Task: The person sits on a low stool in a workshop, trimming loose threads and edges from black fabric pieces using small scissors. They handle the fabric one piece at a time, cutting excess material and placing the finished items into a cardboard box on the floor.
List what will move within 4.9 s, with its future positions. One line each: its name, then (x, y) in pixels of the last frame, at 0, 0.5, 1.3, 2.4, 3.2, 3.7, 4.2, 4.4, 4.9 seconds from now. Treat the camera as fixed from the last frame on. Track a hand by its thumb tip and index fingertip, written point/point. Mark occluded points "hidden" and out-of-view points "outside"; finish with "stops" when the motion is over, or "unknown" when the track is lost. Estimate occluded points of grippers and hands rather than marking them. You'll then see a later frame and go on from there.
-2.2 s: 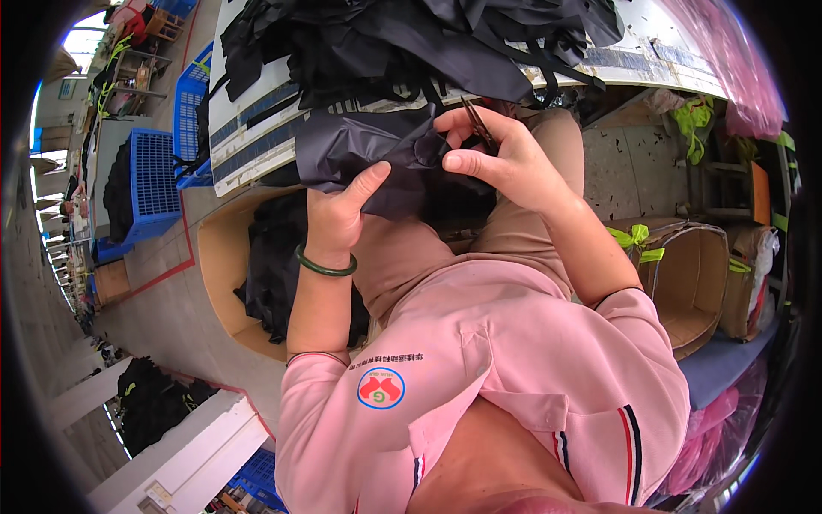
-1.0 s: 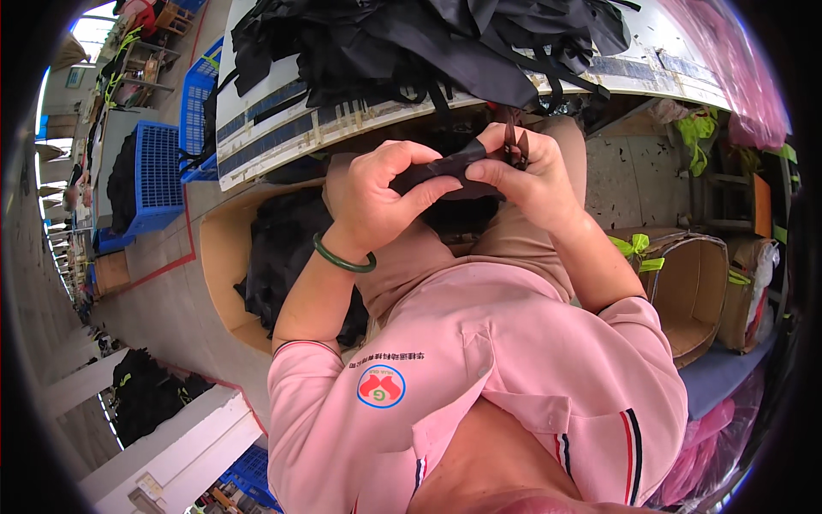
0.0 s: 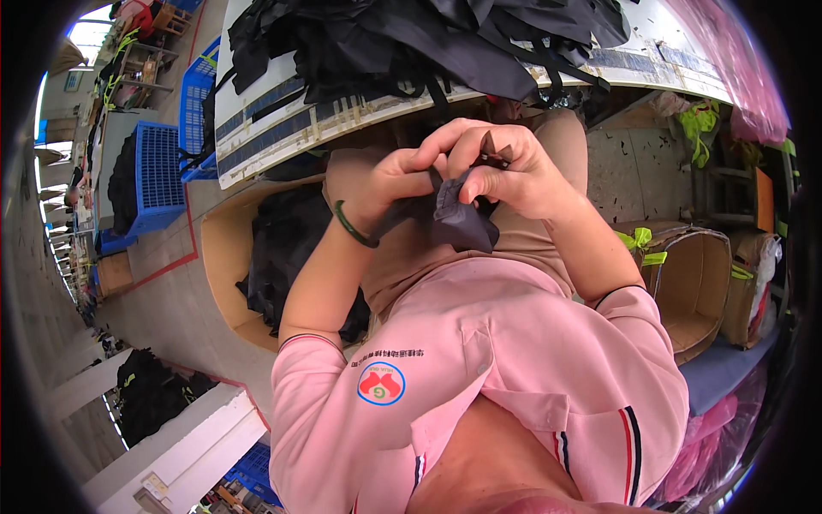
small thread snips: (495, 153) (496, 133) (487, 132) (453, 161) (461, 164) (475, 171) (472, 175) (472, 175) (490, 181)
black fabric piece with strap: (456, 216) (465, 185) (459, 190) (447, 146) (452, 150) (444, 184) (456, 198) (455, 200) (458, 218)
left hand: (439, 185)/(456, 180) (456, 186)/(446, 157) (444, 172)/(442, 155) (435, 172)/(424, 155) (440, 175)/(431, 162) (429, 183)/(428, 162) (442, 197)/(448, 176) (445, 199)/(450, 181) (439, 205)/(448, 192)
right hand: (458, 195)/(463, 186) (464, 155)/(467, 143) (465, 153)/(457, 156) (446, 180)/(462, 197) (448, 180)/(466, 191) (462, 194)/(485, 192) (467, 203)/(497, 191) (467, 202)/(498, 190) (483, 210)/(507, 196)

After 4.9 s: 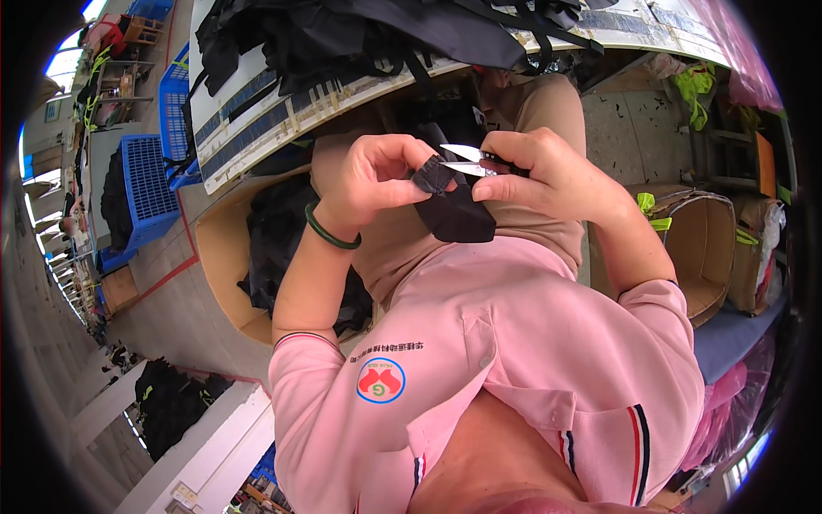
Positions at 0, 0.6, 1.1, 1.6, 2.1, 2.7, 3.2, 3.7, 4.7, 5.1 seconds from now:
small thread snips: (482, 162) (484, 175) (475, 191) (471, 198) (463, 157) (464, 156) (465, 155) (464, 155) (466, 154) (523, 56)
black fabric piece with strap: (450, 206) (430, 223) (432, 234) (432, 240) (445, 171) (445, 176) (444, 175) (444, 176) (444, 182) (353, 177)
left hand: (427, 193)/(435, 178) (419, 207)/(432, 197) (426, 214)/(441, 205) (435, 223)/(444, 215) (435, 156)/(436, 138) (432, 163)/(432, 146) (432, 163)/(432, 143) (433, 163)/(430, 145) (427, 166)/(427, 144) (311, 201)/(305, 199)
right hand: (475, 195)/(501, 176) (488, 215)/(498, 176) (482, 224)/(503, 191) (482, 226)/(503, 196) (458, 191)/(490, 163) (459, 190)/(491, 170) (459, 186)/(491, 163) (459, 188)/(493, 163) (462, 177)/(496, 154) (512, 68)/(525, 60)

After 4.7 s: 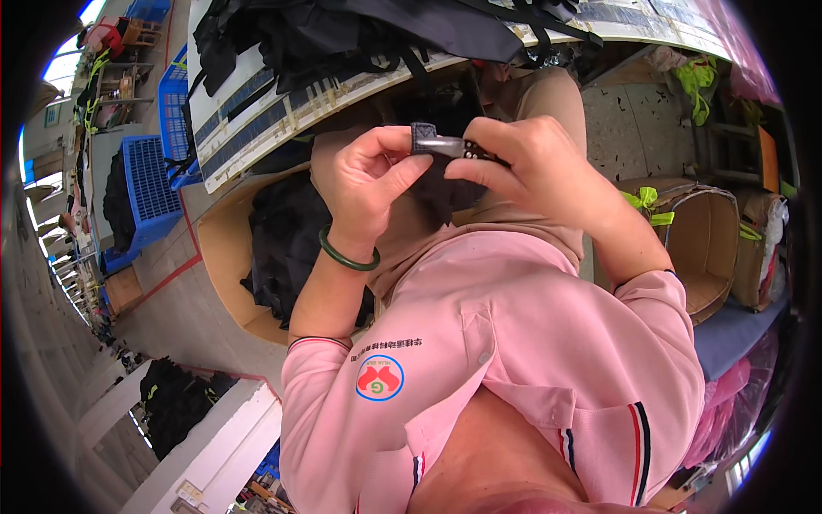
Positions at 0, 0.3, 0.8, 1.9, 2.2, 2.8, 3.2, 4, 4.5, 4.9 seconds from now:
small thread snips: (462, 149) (520, 49) outside (476, 80) (462, 71) (476, 79) (485, 84) (476, 88) (494, 97) (495, 110)
black fabric piece with strap: (441, 177) (352, 173) (306, 244) hidden hidden hidden hidden hidden hidden hidden
black fabric piece with strap: hidden hidden outside (392, 116) (421, 151) (418, 142) (418, 145) (403, 139) (416, 173) (418, 183)
left hand: (423, 161)/(423, 140) (311, 198)/(304, 196) (328, 268)/(317, 268) (367, 175)/(314, 139) (428, 144)/(403, 91) (363, 123)/(390, 103) (393, 139)/(401, 108) (414, 156)/(377, 100) (428, 148)/(408, 118) (423, 156)/(412, 136)
right hand: (458, 172)/(492, 149) (509, 61)/(522, 53) outside (447, 116)/(460, 114) (437, 94)/(435, 105) (451, 139)/(446, 124) (451, 98)/(464, 113) (431, 116)/(442, 114) (436, 125)/(447, 112) (449, 131)/(451, 96)

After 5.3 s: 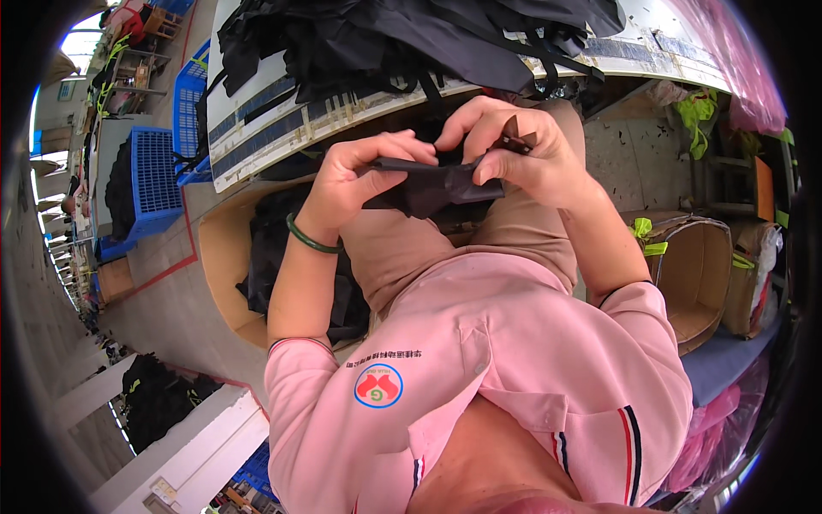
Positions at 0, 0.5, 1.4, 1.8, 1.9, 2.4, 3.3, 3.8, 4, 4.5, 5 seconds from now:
small thread snips: (516, 140) (507, 122) (476, 127) (472, 128) (479, 124) (448, 169) (452, 168) (456, 166) (466, 167) (474, 172) (473, 180)
black fabric piece with strap: (434, 186) (457, 176) (450, 182) (450, 187) (440, 172) (429, 141) (441, 147) (445, 155) (443, 164) (446, 199) (448, 208)
left hand: (411, 176)/(420, 168) (438, 157)/(430, 124) (436, 170)/(430, 162) (432, 182)/(421, 172) (419, 168)/(408, 162) (421, 164)/(407, 156) (437, 178)/(422, 169) (438, 184)/(429, 175) (439, 184)/(429, 177) (436, 195)/(434, 182) (444, 206)/(444, 190)
right hand: (470, 176)/(473, 167) (461, 142)/(466, 133) (452, 151)/(449, 157) (455, 156)/(455, 144) (462, 152)/(468, 137) (436, 188)/(455, 195) (442, 187)/(456, 183) (446, 188)/(460, 184) (453, 184)/(466, 184) (470, 202)/(499, 186) (471, 207)/(497, 187)

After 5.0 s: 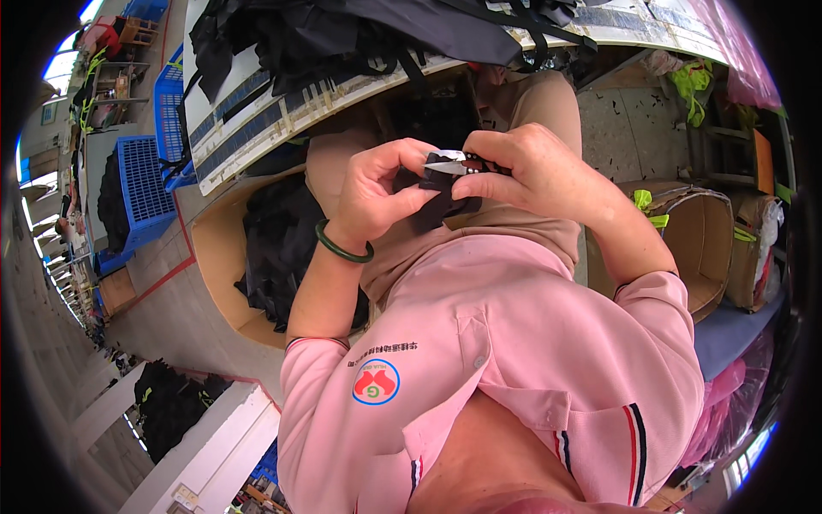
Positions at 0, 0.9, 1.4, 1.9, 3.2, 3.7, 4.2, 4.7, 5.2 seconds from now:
small thread snips: (462, 163) (479, 187) (472, 197) (466, 201) (464, 158) (461, 163) (497, 116) outside outside
black fabric piece with strap: (437, 195) (425, 229) (426, 238) (428, 249) (440, 177) (440, 179) (395, 183) (303, 253) hidden
left hand: (433, 193)/(432, 176) (413, 215)/(420, 202) (417, 220)/(430, 209) (416, 229)/(438, 220) (430, 168)/(429, 150) (435, 172)/(435, 152) (376, 184)/(373, 176) (335, 273)/(327, 269) outside
right hand: (462, 193)/(489, 169) (479, 225)/(492, 193) (479, 231)/(486, 196) (474, 234)/(482, 200) (457, 192)/(487, 170) (454, 190)/(486, 165) (484, 134)/(506, 126) outside (338, 19)/(349, 12)

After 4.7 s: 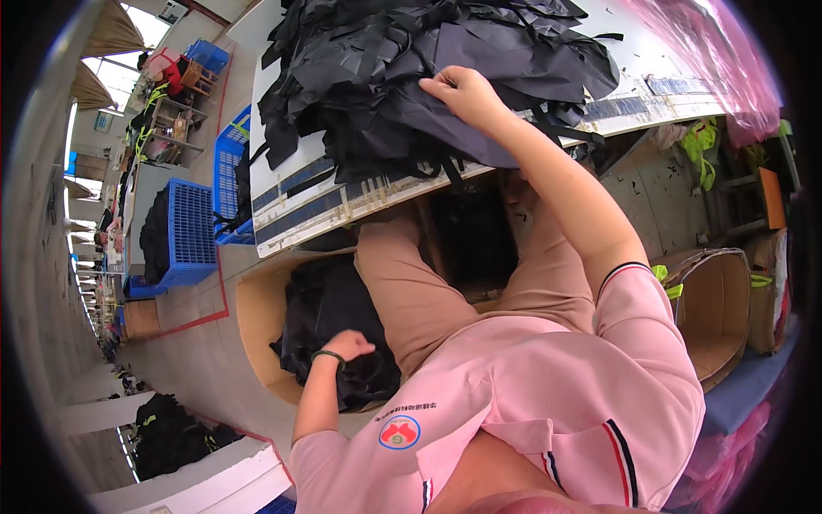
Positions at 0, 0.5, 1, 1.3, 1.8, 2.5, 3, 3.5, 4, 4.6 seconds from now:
small thread snips: (430, 72) (444, 103) (465, 153) (488, 257) (497, 213) (499, 211) (506, 206) (487, 237) (472, 265) (489, 216)
black fabric piece with strap: (392, 103) (339, 93) (286, 204) (330, 278) (415, 260) (461, 245) (470, 249) (466, 261) (474, 303) (466, 257)
left hand: (372, 349)/(365, 345) (325, 87)/(327, 89) (289, 250)/(265, 201) (286, 311)/(275, 258) (367, 258)/(377, 211) (456, 231)/(441, 202) (463, 251)/(447, 228) (450, 263)/(443, 247) (464, 253)/(473, 239) (461, 258)/(451, 240)
right hand: (422, 91)/(437, 92) (392, 129)/(400, 122) (425, 166)/(425, 120) (458, 304)/(427, 248) (451, 232)/(460, 229) (460, 223)/(474, 212) (467, 228)/(475, 221) (477, 247)/(473, 231) (451, 288)/(451, 276) (456, 231)/(463, 224)

